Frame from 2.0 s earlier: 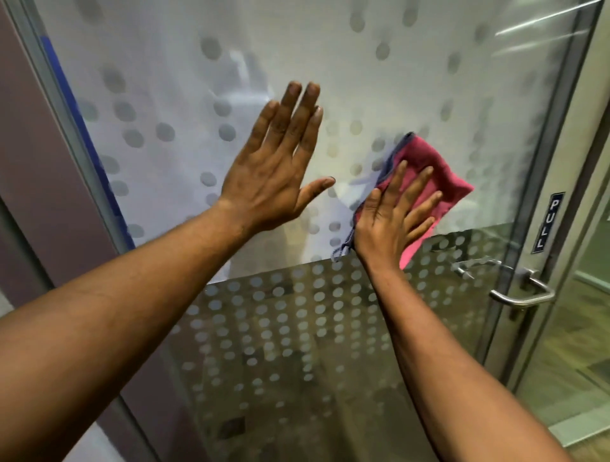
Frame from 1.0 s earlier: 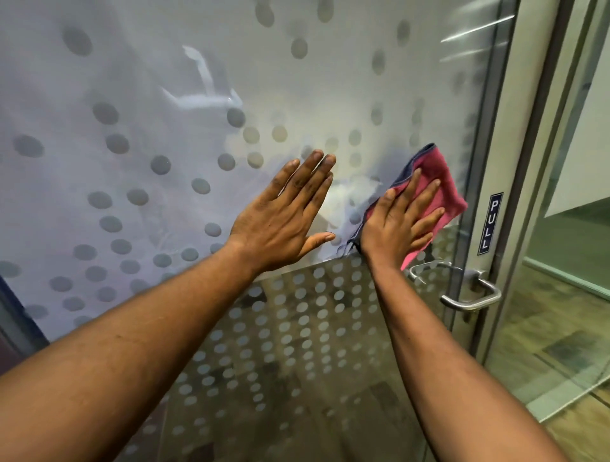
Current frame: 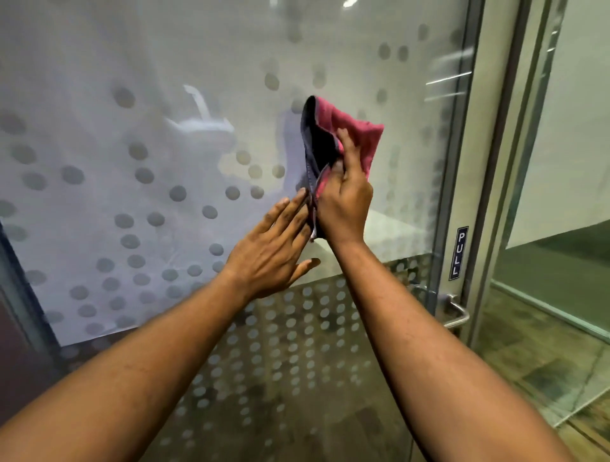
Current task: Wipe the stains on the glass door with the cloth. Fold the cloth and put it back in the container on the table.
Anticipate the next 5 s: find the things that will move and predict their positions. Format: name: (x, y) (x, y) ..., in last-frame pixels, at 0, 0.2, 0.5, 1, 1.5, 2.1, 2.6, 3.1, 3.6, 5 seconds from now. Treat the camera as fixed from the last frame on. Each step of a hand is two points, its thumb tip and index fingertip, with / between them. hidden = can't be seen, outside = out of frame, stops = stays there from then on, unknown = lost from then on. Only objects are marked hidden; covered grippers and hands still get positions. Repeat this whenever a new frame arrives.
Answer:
pink cloth with dark edging: (338, 148) (348, 190) (350, 234) (422, 331) (510, 365) outside outside outside outside hidden
left hand: (319, 254)/(309, 206) (302, 248)/(300, 201) (300, 280)/(322, 244) (347, 379)/(383, 339) (487, 454)/(485, 394) (593, 358)/(603, 377) outside outside outside unknown
right hand: (338, 161)/(341, 129) (372, 189)/(376, 168) (369, 235)/(369, 215) (443, 323)/(441, 315) (550, 359)/(524, 345) outside outside outside unknown

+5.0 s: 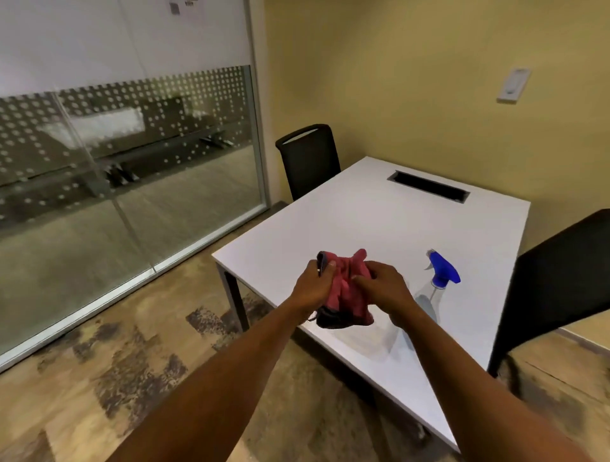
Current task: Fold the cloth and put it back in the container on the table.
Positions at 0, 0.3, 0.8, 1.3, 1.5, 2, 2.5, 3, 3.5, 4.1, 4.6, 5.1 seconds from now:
pink cloth with dark edging: (344, 290) (350, 262) (352, 269) (371, 291) (372, 300) (363, 304) (360, 309) (364, 306) (360, 298) stops
spray bottle with blue trigger head: (431, 296) (431, 296) (431, 296) (431, 296) (431, 296) (431, 296) (431, 296) (431, 296) (430, 299) (412, 241) (382, 254) (383, 258)
left hand: (334, 258)/(329, 264) (358, 244)/(356, 246) (359, 259)/(360, 260) (366, 275)/(367, 272) (363, 280)/(372, 275) (346, 294)/(351, 296) (348, 294)/(347, 296) (381, 290)/(381, 292) (421, 290)/(428, 280) (399, 237)/(405, 228) (376, 249)/(378, 241) (378, 252)/(379, 243)
right hand: (355, 279)/(350, 279) (356, 255)/(347, 251) (369, 256)/(366, 250) (394, 289)/(393, 293) (395, 300)/(397, 303) (374, 293)/(378, 294) (362, 312)/(372, 306) (399, 295)/(406, 306) (423, 290)/(446, 292) (408, 239)/(424, 229) (382, 247)/(392, 240) (387, 257)/(402, 247)

